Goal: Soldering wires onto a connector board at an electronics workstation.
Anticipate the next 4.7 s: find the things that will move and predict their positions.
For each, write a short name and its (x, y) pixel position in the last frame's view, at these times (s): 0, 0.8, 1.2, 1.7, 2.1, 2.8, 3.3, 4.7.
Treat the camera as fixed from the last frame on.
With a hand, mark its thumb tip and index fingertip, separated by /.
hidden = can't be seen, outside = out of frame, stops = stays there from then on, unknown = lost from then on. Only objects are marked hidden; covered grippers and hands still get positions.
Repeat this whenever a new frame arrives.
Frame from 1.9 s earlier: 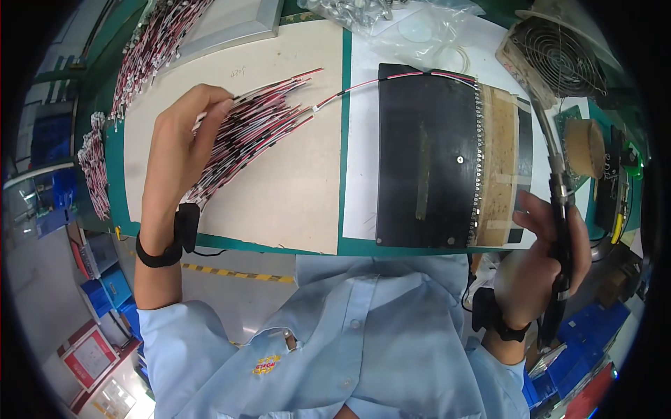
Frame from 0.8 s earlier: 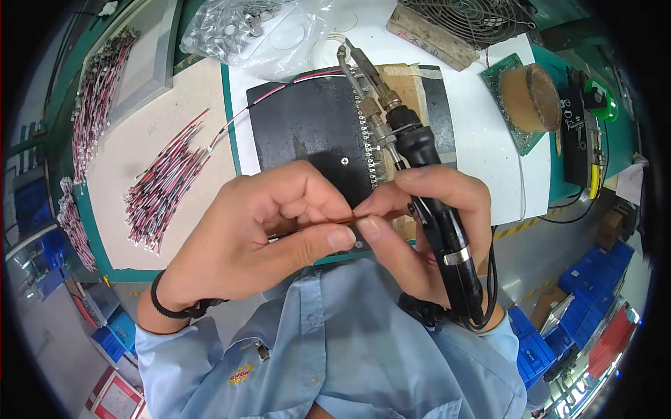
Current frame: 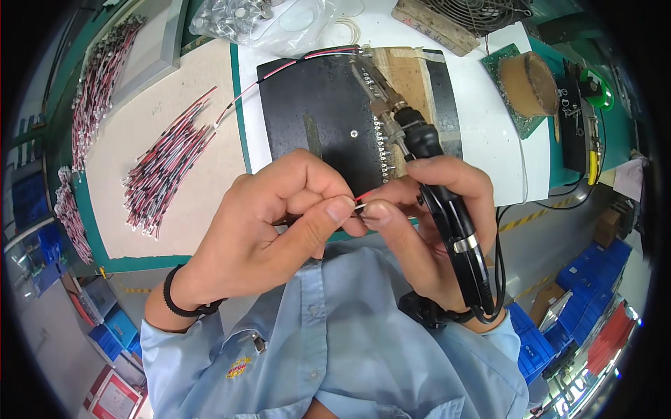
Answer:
black soldering iron with solder feeder: (428, 157) (436, 137) (480, 119) (450, 125) (432, 131) (457, 170) (432, 137) (442, 143)
red and white wire pair: (356, 205) (357, 192) (344, 92) (357, 84) (361, 88) stops
left hand: (342, 206)/(339, 201) (343, 194)/(337, 187) (342, 85)/(336, 96) (350, 69)/(341, 79) (346, 75)/(335, 84) (344, 78)/(333, 84) (344, 77)/(333, 85) (346, 77)/(340, 84)
right hand: (374, 215)/(411, 161) (374, 207)/(426, 149) (415, 173)/(458, 120) (482, 170)/(478, 119) (439, 164)/(468, 130) (494, 156)/(461, 169) (443, 191)/(465, 140) (464, 198)/(474, 143)

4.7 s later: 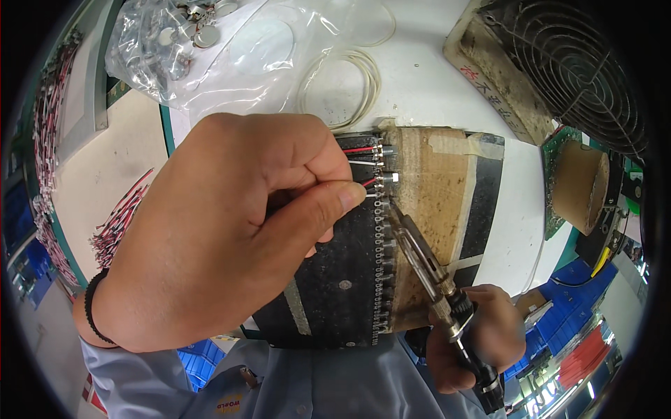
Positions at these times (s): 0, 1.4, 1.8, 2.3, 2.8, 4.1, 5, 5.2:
black soldering iron with solder feeder: (455, 304) (497, 282) (527, 269) (500, 380) (397, 395) (414, 403) (473, 324) (533, 302)
red and white wire pair: (367, 189) (366, 155) (238, 188) stops
red and white wire pair: hidden hidden hidden (100, 251) (316, 395) (318, 403) (361, 345) (351, 239)
left hand: (344, 196)/(332, 206) (339, 183)/(313, 183) (123, 233)/(116, 214) (103, 261)/(100, 259) (286, 387)/(280, 380) (305, 400)/(299, 387) (334, 349)/(326, 335) (340, 256)/(331, 251)
right hand: (446, 391)/(491, 323) (484, 353)/(520, 268) (529, 298)/(549, 243) outside/(538, 345) (337, 390)/(378, 412) (344, 405)/(385, 414) (395, 344)/(441, 345) (431, 327)/(496, 330)

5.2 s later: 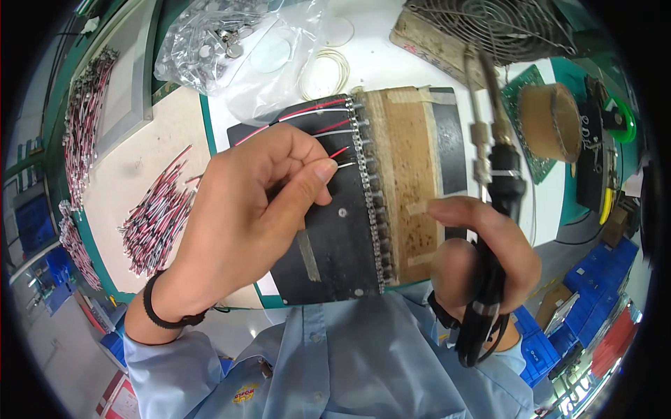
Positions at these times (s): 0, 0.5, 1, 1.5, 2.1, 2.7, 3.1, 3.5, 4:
black soldering iron with solder feeder: (504, 189) (459, 222) (428, 222) (439, 223) (455, 230) (454, 229) (447, 231) (441, 229) (441, 226)
red and white wire pair: (337, 160) (352, 159) (353, 163) stops
left hand: (329, 170)/(325, 175) (341, 152)/(330, 160) (339, 156)/(326, 166) (335, 160)/(322, 168) (332, 162)/(319, 171) (338, 155)/(324, 167) (338, 150)/(327, 161) (332, 156)/(320, 167) (334, 159)/(321, 167)
right hand: (424, 247)/(468, 205) (446, 323)/(480, 235) (423, 320)/(450, 221) (444, 301)/(463, 218) (460, 308)/(486, 230) (463, 313)/(483, 234) (448, 308)/(471, 239) (434, 309)/(456, 235) (436, 303)/(458, 232)

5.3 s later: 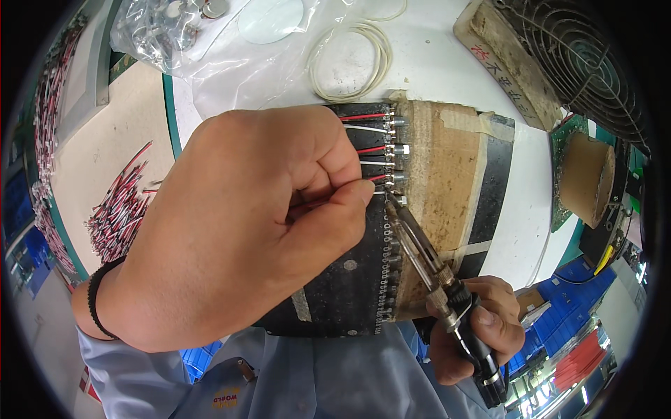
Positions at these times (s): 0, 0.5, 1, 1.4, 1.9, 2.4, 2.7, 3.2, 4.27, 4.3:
black soldering iron with solder feeder: (454, 295) (456, 298) (468, 296) (490, 279) (526, 270) (487, 406) (394, 389) (455, 360) (453, 304) (452, 304)
red and white wire pair: (375, 185) (377, 187) (378, 179) (352, 166) (246, 173) stops
red and white wire pair: hidden hidden hidden hidden hidden (102, 262) (309, 393) (349, 377) (371, 209) (372, 209)
left hand: (348, 196)/(329, 202) (347, 198)/(328, 202) (348, 194)/(325, 203) (298, 204)/(282, 190) (108, 184)/(110, 175) (104, 268)/(102, 264) (294, 392)/(292, 384) (329, 383)/(328, 370) (348, 220)/(329, 227) (348, 219)/(329, 228)
right hand: (437, 376)/(476, 313) (440, 374)/(482, 314) (445, 381)/(496, 312) (465, 360)/(516, 277) (526, 326)/(552, 259) outside/(507, 377) (326, 387)/(366, 406) (360, 378)/(424, 373) (432, 388)/(475, 325) (430, 387)/(474, 324)

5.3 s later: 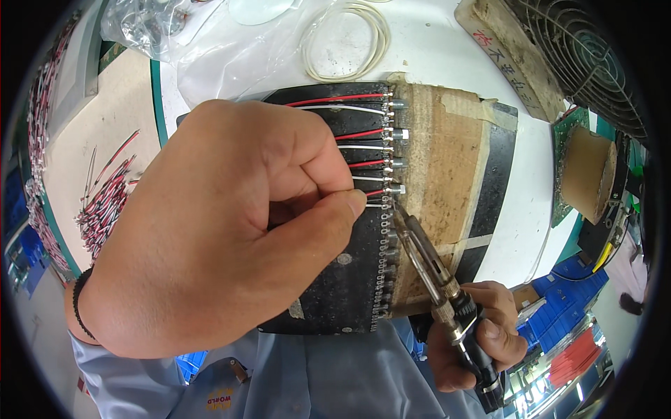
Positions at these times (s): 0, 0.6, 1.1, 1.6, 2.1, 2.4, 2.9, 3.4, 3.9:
black soldering iron with solder feeder: (460, 309) (455, 308) (461, 309) (453, 311) (452, 311) (453, 311) (458, 314) (489, 300) (516, 278)
red and white wire pair: (369, 199) (369, 199) (369, 198) (368, 199) (368, 200) (368, 202) (367, 202) (360, 173) (244, 188)
left hand: (353, 206)/(337, 217) (339, 210)/(323, 221) (340, 210)/(325, 221) (337, 210)/(326, 218) (336, 213)/(328, 221) (331, 214)/(319, 221) (331, 218)/(320, 222) (342, 200)/(324, 202) (106, 161)/(103, 150)
right hand: (434, 399)/(486, 327) (431, 390)/(477, 324) (440, 394)/(489, 326) (431, 394)/(478, 328) (434, 394)/(480, 329) (438, 393)/(483, 328) (446, 397)/(490, 333) (463, 383)/(511, 303) (518, 334)/(542, 268)

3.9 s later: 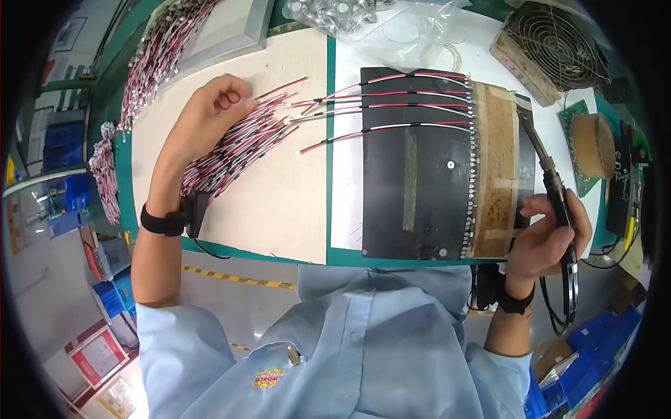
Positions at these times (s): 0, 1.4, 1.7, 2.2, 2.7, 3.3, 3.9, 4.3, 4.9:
black soldering iron with solder feeder: (556, 194) (535, 217) (523, 232) (527, 217) (541, 193) (531, 223) (518, 218) (527, 220) (522, 227)
red and white wire pair: hidden (458, 257) (457, 275) (457, 258) (453, 189) (461, 145) stops
left hand: (247, 102)/(244, 95) (448, 262)/(443, 264) (455, 272)/(444, 282) (440, 268)/(434, 258) (446, 191)/(437, 194) (455, 143)/(446, 148) stops
right hand: (571, 233)/(571, 189) (472, 275)/(521, 222) (460, 283)/(500, 258) (464, 270)/(516, 221) (491, 235)/(531, 195) (534, 291)/(551, 227) (524, 280)/(538, 222) (535, 281)/(547, 219) (534, 285)/(543, 226)

